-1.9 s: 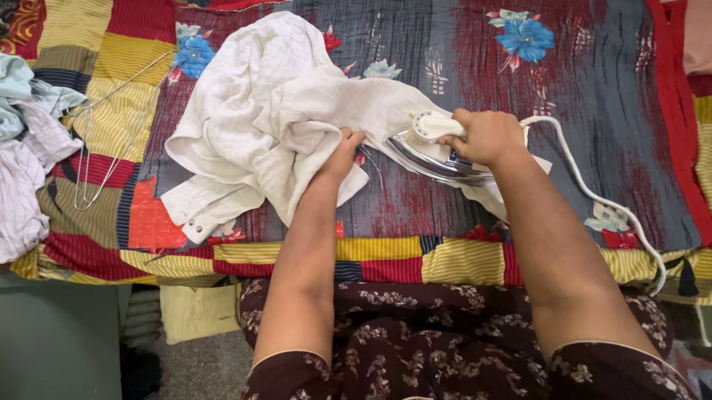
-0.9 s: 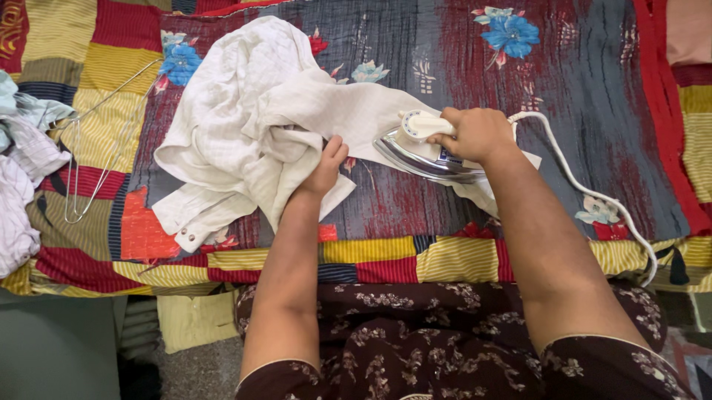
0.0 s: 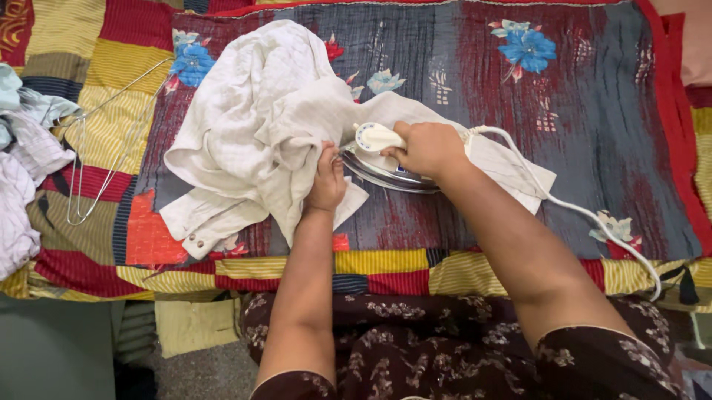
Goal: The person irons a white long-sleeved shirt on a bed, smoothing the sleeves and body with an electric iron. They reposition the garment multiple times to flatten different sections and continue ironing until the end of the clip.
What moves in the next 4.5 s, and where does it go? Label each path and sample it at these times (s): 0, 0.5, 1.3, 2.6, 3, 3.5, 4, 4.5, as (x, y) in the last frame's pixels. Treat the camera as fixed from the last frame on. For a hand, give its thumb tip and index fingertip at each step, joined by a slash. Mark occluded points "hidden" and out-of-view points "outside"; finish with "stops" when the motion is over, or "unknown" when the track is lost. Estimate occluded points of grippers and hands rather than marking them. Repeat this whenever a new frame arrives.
white electric iron: (392, 159) (454, 168) (390, 157) (438, 148) (499, 194) (478, 177) (456, 173) (465, 173)
left hand: (338, 159)/(334, 149) (334, 161)/(340, 142) (308, 150)/(300, 129) (374, 140)/(364, 117) (377, 143)/(371, 116) (370, 137)/(366, 111) (366, 137)/(361, 115) (354, 135)/(355, 121)
right hand: (383, 154)/(401, 139) (449, 162)/(463, 143) (382, 151)/(400, 136) (432, 129)/(453, 124) (495, 186)/(513, 170) (476, 169)/(496, 156) (449, 164)/(469, 153) (458, 162)/(477, 146)

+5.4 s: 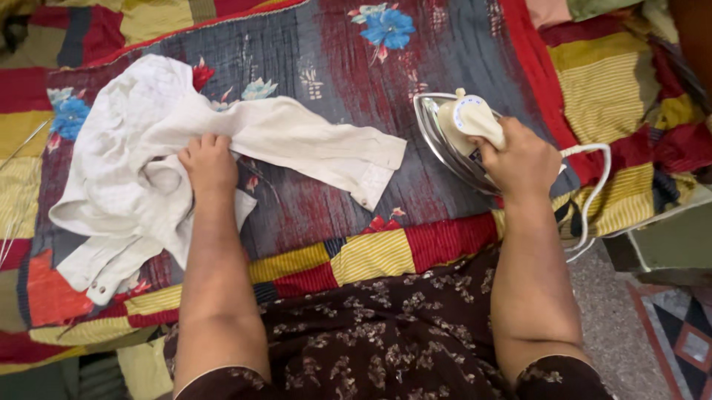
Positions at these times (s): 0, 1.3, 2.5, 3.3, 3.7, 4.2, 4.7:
white electric iron: (473, 142) (467, 147) (459, 145) (511, 128) (438, 147) (416, 155) (366, 147)
white long-sleeved shirt: (172, 158) (182, 158) (174, 157) (187, 158) (177, 160) (185, 152) (178, 152)
left hand: (227, 149)/(228, 138) (381, 171)/(384, 157) (372, 212)/(381, 171) (442, 226)/(444, 187) (426, 232)/(439, 203) (409, 235)/(422, 224) (403, 228)/(417, 221)
right hand: (474, 134)/(498, 124) (464, 137)/(490, 131) (456, 137)/(481, 130) (512, 124)/(541, 112) (436, 136)/(456, 118) (410, 149)/(433, 133) (354, 139)/(378, 122)

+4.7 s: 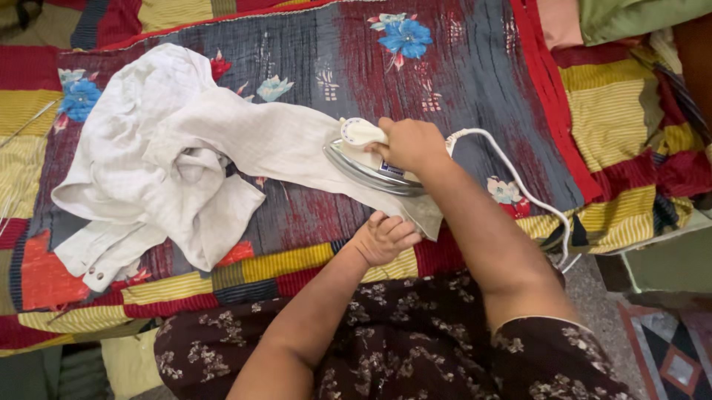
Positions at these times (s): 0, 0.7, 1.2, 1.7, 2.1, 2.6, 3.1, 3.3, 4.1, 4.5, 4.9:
white electric iron: (376, 158) (450, 180) (395, 162) (485, 184) (526, 152) (515, 155) (503, 166) (502, 166) (427, 189) (426, 182) (428, 192)
white long-sleeved shirt: (184, 151) (184, 153) (189, 151) (192, 161) (191, 160) (193, 155) (199, 150) (197, 153) (184, 158) stops
left hand: (407, 240)/(421, 235) (414, 244)/(431, 233) (414, 242)/(430, 231) (421, 240)/(432, 223) (418, 244)/(427, 229) (416, 236)/(415, 220) (434, 194)/(424, 185) (434, 203)/(426, 188) (421, 267)/(438, 243) (326, 210)/(330, 192) (308, 195)/(310, 189)
right hand: (365, 149)/(389, 134) (447, 169)/(469, 159) (388, 151)/(410, 141) (482, 169)/(510, 162) (529, 143)/(560, 145) (523, 148)/(555, 146) (511, 158)/(541, 150) (511, 159)/(542, 150) (425, 185)/(446, 170) (427, 176)/(448, 163) (424, 189)/(448, 173)

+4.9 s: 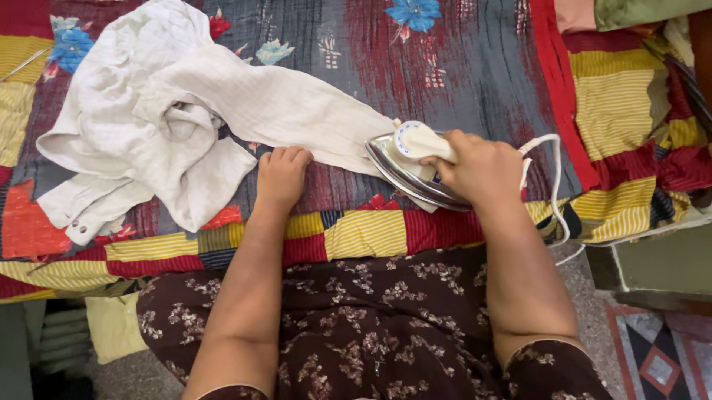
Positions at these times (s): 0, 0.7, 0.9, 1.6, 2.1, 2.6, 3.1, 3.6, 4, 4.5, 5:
white electric iron: (427, 164) (417, 173) (407, 170) (435, 142) (394, 146) (399, 137) (428, 145) (449, 144) (449, 144) (449, 144) (443, 146)
left hand: (306, 163)/(309, 157) (296, 157)/(298, 153) (294, 157)/(299, 150) (292, 157)/(298, 150) (288, 154)/(295, 149) (288, 153)/(297, 149) (370, 171)/(376, 162) (377, 167)/(371, 163) (375, 159)/(372, 153) (362, 168)/(371, 163) (360, 170)/(368, 155)
right hand: (425, 156)/(450, 141) (411, 161)/(434, 149) (401, 161)/(423, 146) (430, 131)/(454, 119) (387, 134)/(409, 123) (390, 127)/(415, 117) (430, 139)/(448, 117) (412, 201)/(409, 186) (419, 200)/(410, 191) (453, 132)/(467, 113) (441, 141)/(457, 123)

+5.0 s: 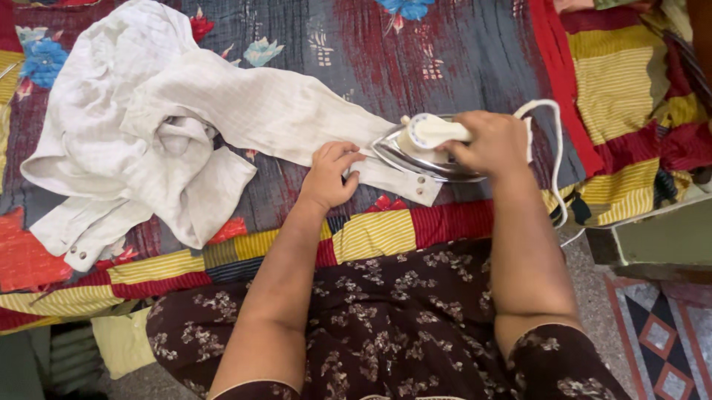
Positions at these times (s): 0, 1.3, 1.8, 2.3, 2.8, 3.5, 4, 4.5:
white electric iron: (439, 148) (400, 168) (423, 166) (425, 161) (413, 171) (418, 167) (438, 156) (416, 168)
left hand: (355, 176)/(362, 159) (333, 154)/(341, 148) (294, 171)/(299, 161) (282, 159)/(282, 157) stops
right hand: (437, 143)/(453, 123) (397, 161)/(412, 140) (425, 162)/(434, 141) (421, 160)/(428, 136) (421, 174)/(424, 149) (418, 168)/(427, 143) (437, 151)/(452, 131) (413, 169)/(421, 145)

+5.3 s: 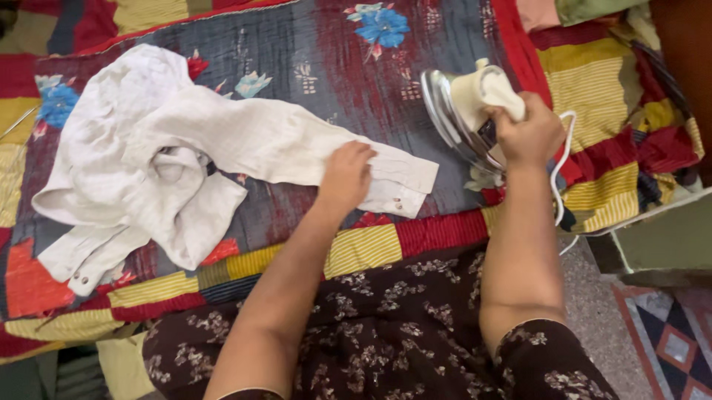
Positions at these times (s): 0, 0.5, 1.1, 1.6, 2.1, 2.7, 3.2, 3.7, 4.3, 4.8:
white electric iron: (481, 117) (559, 81) (535, 90) (532, 92) (511, 122) stops
white long-sleeved shirt: (172, 153) (168, 157) (168, 157) (168, 157) (168, 157) (163, 154) (212, 153) (257, 157) (291, 40) (341, 26)
left hand: (367, 170)/(373, 154) (418, 179)/(417, 150) (417, 177)/(415, 150) (416, 176)/(414, 148) (296, 164)/(296, 152) (183, 184)/(180, 181) (206, 193)/(207, 184) (164, 251)/(103, 218) (151, 211)/(129, 203) (255, 220)/(227, 185)
right hand: (497, 105)/(514, 99) (579, 108)/(565, 98) (548, 116)/(571, 97) (539, 126)/(589, 99) (528, 156)/(584, 146) (320, 211)/(329, 187) (314, 158)/(321, 140) (325, 216)/(328, 164) outside (388, 63)/(400, 23)

